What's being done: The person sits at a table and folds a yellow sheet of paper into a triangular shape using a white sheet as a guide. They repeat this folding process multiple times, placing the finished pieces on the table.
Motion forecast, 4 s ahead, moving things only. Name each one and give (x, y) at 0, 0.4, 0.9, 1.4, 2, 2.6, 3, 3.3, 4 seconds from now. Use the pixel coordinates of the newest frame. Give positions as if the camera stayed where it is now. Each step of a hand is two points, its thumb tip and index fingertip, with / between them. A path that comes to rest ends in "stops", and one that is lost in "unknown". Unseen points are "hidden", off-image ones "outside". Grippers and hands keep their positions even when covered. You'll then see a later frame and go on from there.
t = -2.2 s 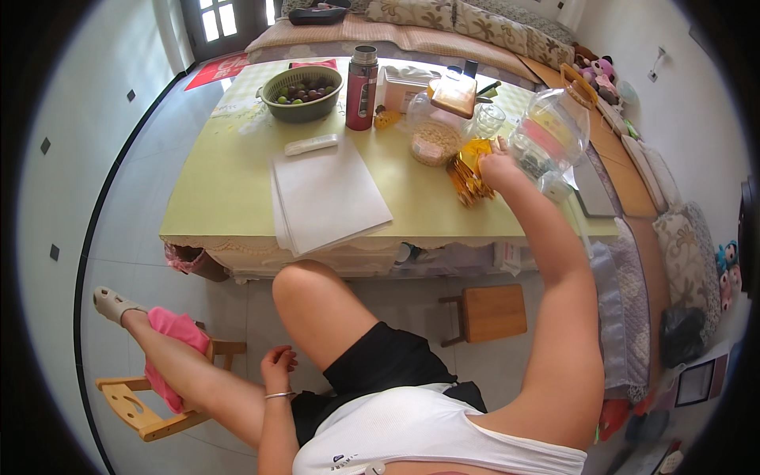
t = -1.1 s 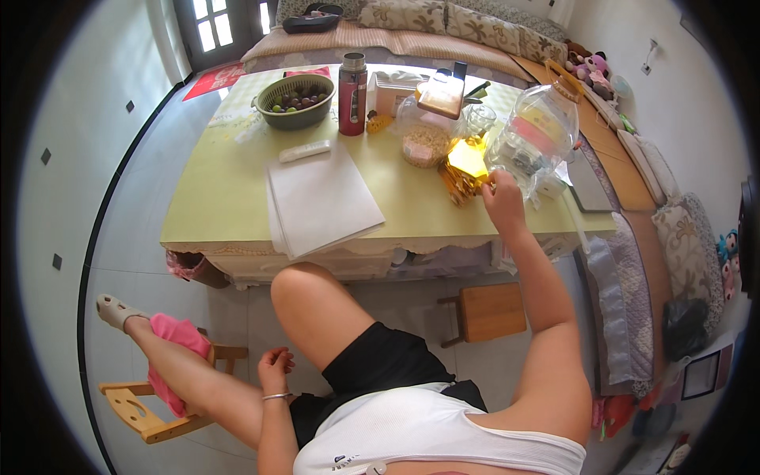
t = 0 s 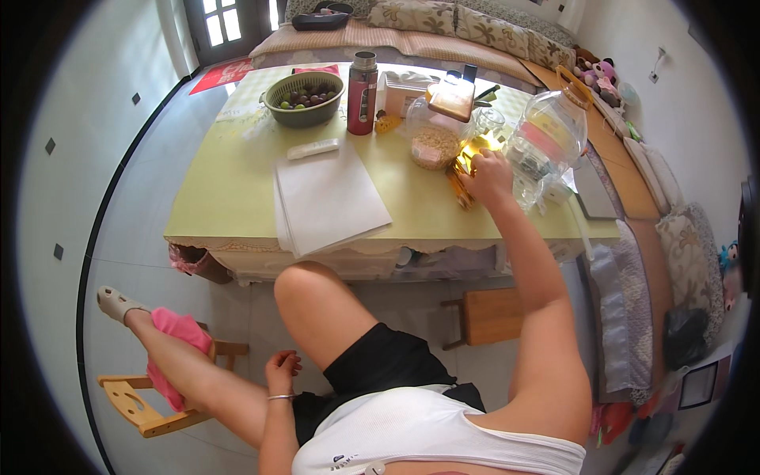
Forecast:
left hand: (292, 355)/(295, 352) (294, 354)/(297, 352) (295, 355)/(298, 352) (295, 356)/(298, 354) (297, 356)/(300, 353) (298, 357)/(301, 354) (299, 357)/(301, 355) (298, 358)/(301, 355) (281, 241)/(287, 224)
right hand: (466, 174)/(473, 164) (472, 169)/(477, 168) (475, 164)/(484, 156) (483, 170)/(482, 167) (478, 180)/(485, 176) (489, 197)/(501, 176) (497, 172)/(499, 173) (486, 170)/(490, 173) (365, 232)/(361, 220)

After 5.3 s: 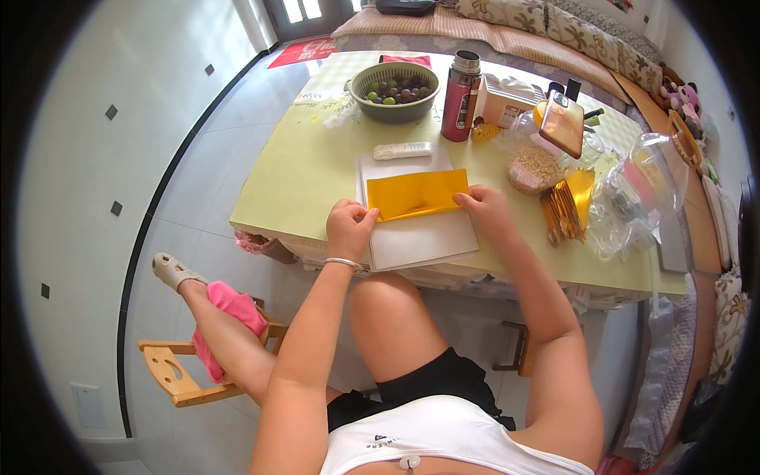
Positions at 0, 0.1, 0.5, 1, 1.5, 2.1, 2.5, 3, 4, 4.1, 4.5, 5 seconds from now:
gold foil paper sheet: (417, 194) (415, 195) (413, 196) (411, 196) (416, 193) (414, 195) (408, 197) (415, 196) (414, 207) (416, 206) (418, 215) (418, 218)
left hand: (375, 213)/(368, 221) (374, 213)/(366, 222) (372, 211)/(362, 220) (370, 211)/(362, 221) (392, 212)/(415, 195) (404, 244)/(400, 202) (372, 200)/(363, 176) (372, 198)/(370, 193) (372, 204)/(368, 213) (373, 205)/(368, 214) (376, 216)/(365, 222) (379, 221)/(364, 227)

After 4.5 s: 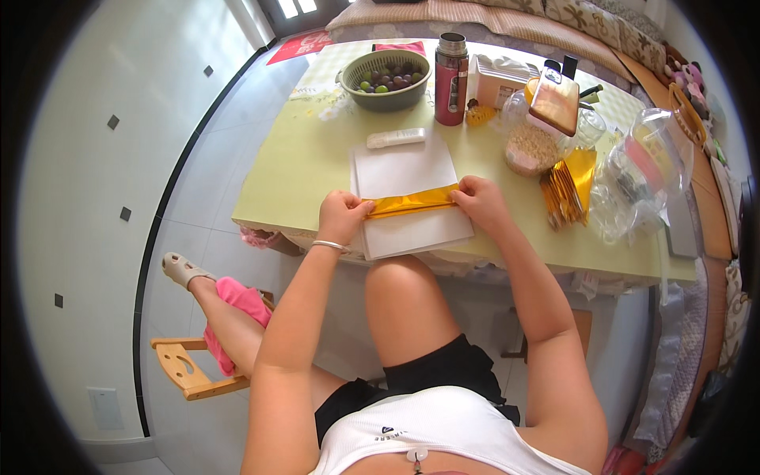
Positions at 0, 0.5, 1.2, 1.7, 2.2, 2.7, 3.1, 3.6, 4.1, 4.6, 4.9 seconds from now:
gold foil paper sheet: (411, 202) (410, 206) (413, 206) (401, 210) (400, 213) (388, 218) (397, 189) (398, 215) stops
white paper sheet: (412, 223) (412, 223) (412, 223) (412, 223) (412, 223) (421, 206) (425, 216) (414, 213) (412, 220) stops
left hand: (372, 204)/(362, 211) (376, 210)/(361, 216) (387, 213)/(412, 204) (348, 224)/(373, 202) (416, 252)/(379, 206) (394, 209)/(388, 184) (398, 209)/(397, 201) (403, 253)/(403, 236) (383, 249)/(381, 220) (381, 257)/(394, 235) (400, 259)/(402, 215)
right hand: (453, 193)/(459, 196) (457, 199)/(461, 198) (440, 207)/(443, 179) (431, 245)/(441, 197) (431, 244)/(443, 197) (457, 246)/(453, 197) (459, 252)/(442, 231) (431, 249)/(433, 248) (449, 241)/(445, 234) (448, 241)/(444, 234) (441, 240)/(437, 234)

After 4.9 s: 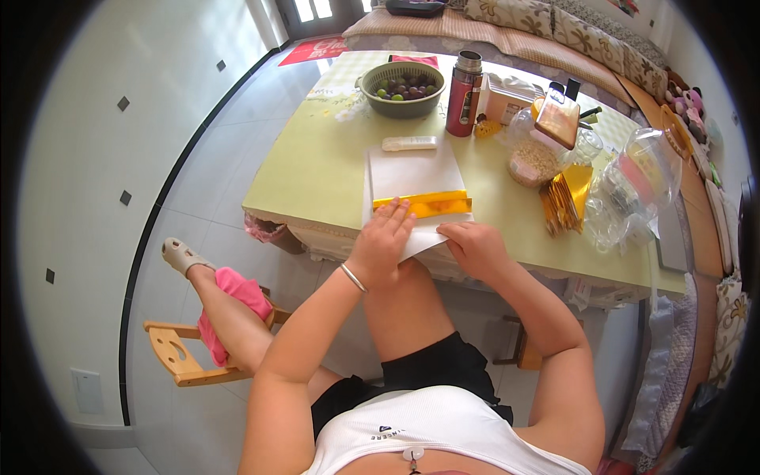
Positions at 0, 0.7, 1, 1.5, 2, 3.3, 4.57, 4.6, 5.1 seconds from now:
white paper sheet: (424, 223) (420, 176) stops
left hand: (407, 256)/(412, 214) (399, 228)/(397, 212) (386, 219)/(383, 220) (401, 214)/(400, 201) (440, 253)/(424, 207) (414, 257)/(405, 210) (422, 223)/(416, 228) (422, 223)/(416, 227) (403, 230)/(400, 225)
right hand: (447, 239)/(444, 233) (448, 222)/(448, 217) (444, 209)/(446, 205) (448, 201)/(459, 196) (452, 193)/(461, 193) (441, 238)/(451, 201) (425, 255)/(430, 217) (424, 255)/(430, 215) (419, 268)/(418, 223)

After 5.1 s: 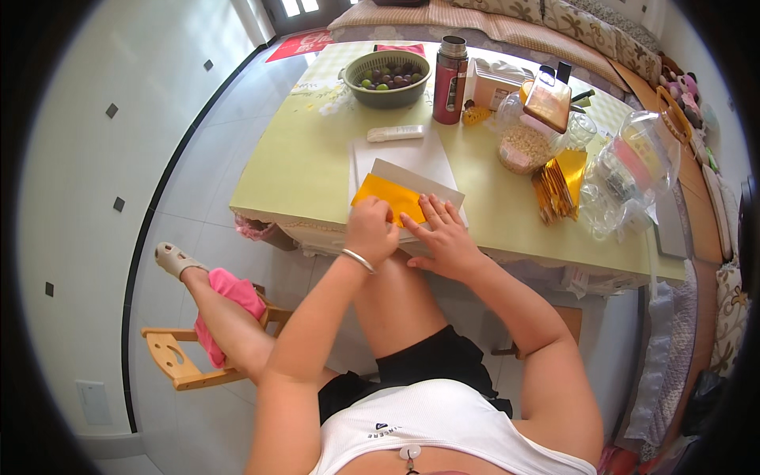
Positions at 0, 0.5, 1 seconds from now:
left hand: (392, 222)/(388, 217) (375, 233)/(388, 219) (390, 217)/(390, 208)
right hand: (410, 261)/(406, 214) (440, 240)/(426, 223) (408, 224)/(417, 221)

